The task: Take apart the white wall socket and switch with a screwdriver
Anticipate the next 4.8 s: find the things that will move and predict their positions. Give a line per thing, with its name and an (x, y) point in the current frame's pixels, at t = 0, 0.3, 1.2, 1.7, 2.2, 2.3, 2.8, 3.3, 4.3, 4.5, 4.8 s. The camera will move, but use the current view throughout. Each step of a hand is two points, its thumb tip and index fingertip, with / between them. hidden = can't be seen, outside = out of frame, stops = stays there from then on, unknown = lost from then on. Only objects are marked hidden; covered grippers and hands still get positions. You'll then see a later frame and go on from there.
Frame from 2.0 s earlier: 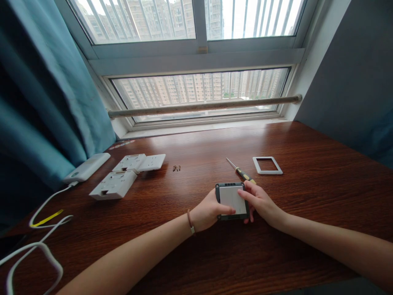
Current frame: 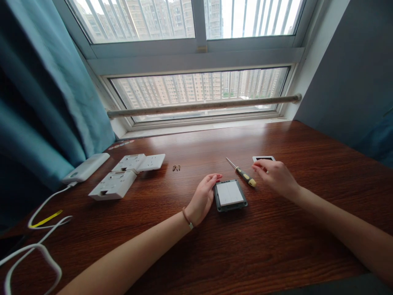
white square switch frame: (264, 161) (265, 165) (237, 184) (232, 178) (231, 179) (232, 182) (231, 192) (232, 194) (231, 194) (231, 194) (232, 199)
left hand: (217, 176)/(220, 176) (215, 177)/(216, 173) (236, 206)/(224, 172) (227, 194)/(215, 164) (225, 198)/(219, 165) (227, 203)/(220, 167) (226, 215)/(223, 175) (227, 218)/(224, 177) (224, 186)/(217, 189) (224, 183)/(216, 187) (225, 185)/(218, 190)
right hand: (255, 168)/(254, 172) (268, 174)/(265, 171) (248, 202)/(235, 197) (245, 195)/(242, 166) (250, 195)/(244, 161) (251, 197)/(244, 162) (249, 211)/(238, 171) (249, 212)/(237, 174) (240, 195)/(234, 181) (240, 191)/(239, 183) (242, 187)/(246, 187)

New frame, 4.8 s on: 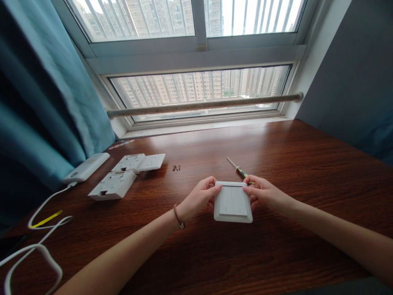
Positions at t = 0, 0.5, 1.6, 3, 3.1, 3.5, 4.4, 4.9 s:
white rocker switch with dark base: (233, 202) (234, 209) (233, 194) (236, 187) (234, 189) (236, 210) (157, 189) (141, 183)
white square switch frame: (233, 202) (234, 210) (233, 194) (234, 187) (231, 189) (233, 210) (156, 189) (141, 183)
left hand: (225, 185)/(218, 190) (228, 190)/(220, 196) (223, 185)/(221, 192) (226, 187)/(225, 183) (221, 184)/(224, 182) (221, 198)/(226, 195) (153, 194)/(155, 189) (140, 187)/(140, 187)
right hand: (243, 187)/(247, 188) (240, 191)/(244, 197) (244, 181)/(245, 187) (247, 179)/(240, 192) (244, 183)/(241, 200) (242, 191)/(246, 199) (240, 192)/(241, 200) (240, 192)/(241, 201)

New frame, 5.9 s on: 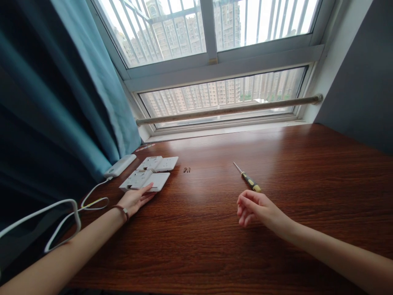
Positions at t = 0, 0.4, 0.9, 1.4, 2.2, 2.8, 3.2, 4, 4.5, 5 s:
yellow and black screwdriver: (247, 178) (246, 178) (249, 178) (200, 170) (178, 176) (179, 172) (175, 180) stops
left hand: (154, 187)/(153, 185) (158, 196)/(155, 199) (252, 182)/(249, 189) (203, 178)/(199, 182) (179, 180)/(176, 183) (184, 178)/(178, 175) (228, 220)/(220, 184) (239, 227)/(246, 216) (238, 227)/(247, 216) unknown
right hand: (240, 197)/(241, 206) (248, 184)/(251, 185) (251, 184)/(253, 188) (239, 212)/(231, 193) (239, 213)/(231, 197) (238, 215)/(231, 197) (229, 233)/(225, 187) (223, 248)/(209, 216) (223, 243)/(210, 217) (230, 250)/(212, 238)

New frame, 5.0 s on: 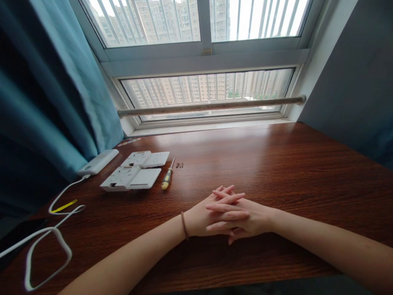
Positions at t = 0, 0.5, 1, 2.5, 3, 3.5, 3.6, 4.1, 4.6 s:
yellow and black screwdriver: (168, 175) (168, 175) (168, 175) (173, 164) (173, 164) (220, 191) (225, 194) (231, 185) (263, 164)
right hand: (228, 241)/(210, 231) (220, 220)/(223, 182) (220, 221)/(219, 190) (224, 213)/(221, 213) (223, 214)/(221, 215) (225, 205)/(222, 200) (226, 202)/(225, 197) (229, 191)/(228, 189) (263, 166)/(266, 170)

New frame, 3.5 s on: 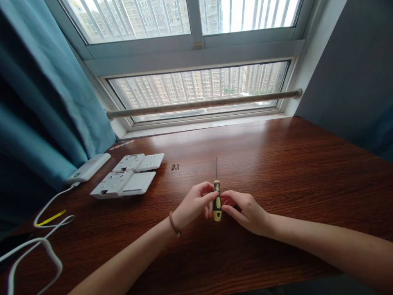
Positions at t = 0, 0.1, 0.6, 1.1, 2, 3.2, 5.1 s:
yellow and black screwdriver: (217, 195) (222, 198) (228, 188) (261, 163) (272, 166) (283, 176) (283, 176)
left hand: (220, 191)/(217, 193) (225, 195)/(223, 196) (226, 200)/(229, 193) (230, 209)/(232, 212) (231, 212)/(233, 213) (202, 180)/(204, 182) (128, 179)/(114, 188)
right hand: (224, 208)/(220, 203) (224, 205)/(223, 200) (227, 192)/(226, 191) (262, 164)/(265, 168) (277, 170)/(275, 170) (250, 172)/(249, 168) (139, 191)/(136, 190)

